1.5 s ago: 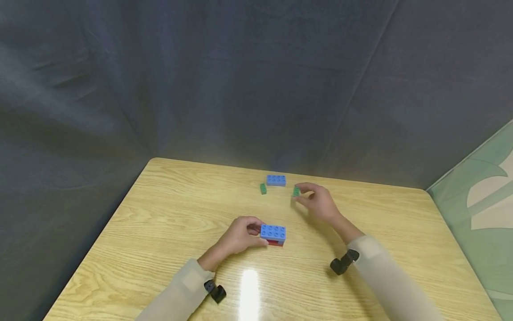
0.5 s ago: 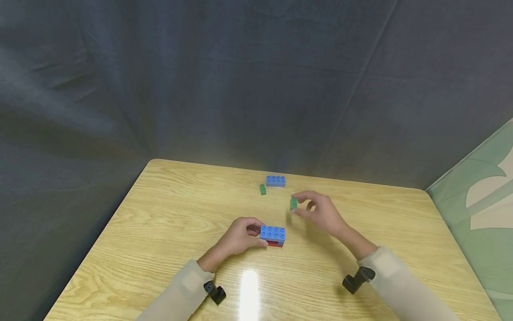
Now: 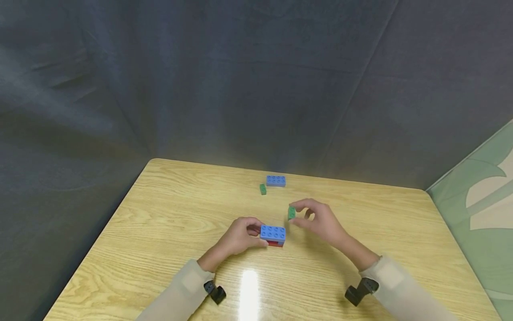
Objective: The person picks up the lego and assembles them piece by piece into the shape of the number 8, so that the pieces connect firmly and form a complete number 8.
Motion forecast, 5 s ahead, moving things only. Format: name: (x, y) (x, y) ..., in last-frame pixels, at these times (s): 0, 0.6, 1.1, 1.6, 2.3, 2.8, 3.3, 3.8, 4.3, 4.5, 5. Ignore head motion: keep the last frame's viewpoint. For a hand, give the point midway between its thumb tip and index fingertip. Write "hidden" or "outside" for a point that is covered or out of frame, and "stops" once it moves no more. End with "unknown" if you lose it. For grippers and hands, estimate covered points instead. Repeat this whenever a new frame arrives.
small green lego brick: (291, 212) (287, 223) (285, 228) stops
right hand: (296, 215) (291, 226) (288, 230) (287, 231) (288, 231) (287, 230) (287, 231) (286, 233) stops

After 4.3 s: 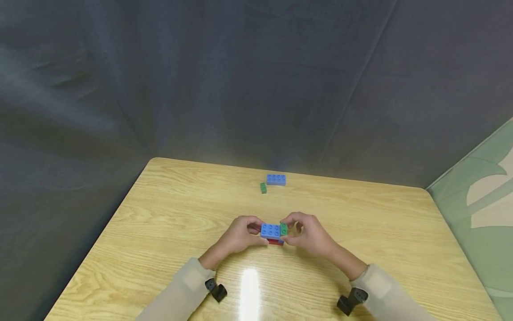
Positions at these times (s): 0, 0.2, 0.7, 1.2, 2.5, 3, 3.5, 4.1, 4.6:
left hand: (273, 235) (274, 235) (273, 235) (274, 235) (273, 199) (271, 188) (271, 187) (271, 189) (267, 186)

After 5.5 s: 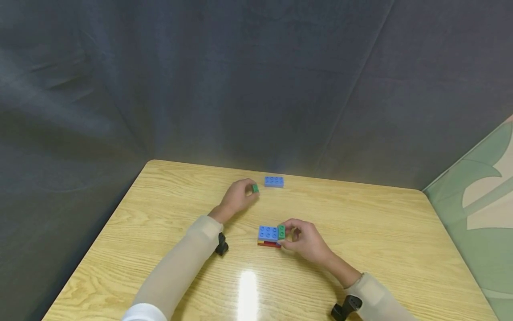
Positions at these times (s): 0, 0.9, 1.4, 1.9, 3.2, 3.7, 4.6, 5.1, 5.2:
small green lego brick: (255, 188) (257, 192) (261, 197) (262, 201) (263, 223) (263, 226) stops
left hand: (264, 190) (267, 197) (270, 199) (271, 203) (272, 226) (272, 228) stops

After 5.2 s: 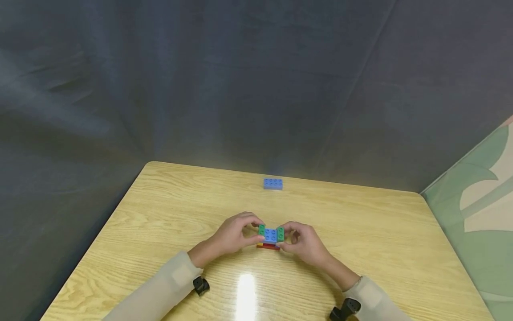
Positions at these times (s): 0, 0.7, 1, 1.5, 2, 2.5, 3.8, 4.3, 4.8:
right hand: (283, 240) (283, 240) (283, 240) (283, 239) (285, 234) (292, 213) (289, 191) (286, 186) (282, 184)

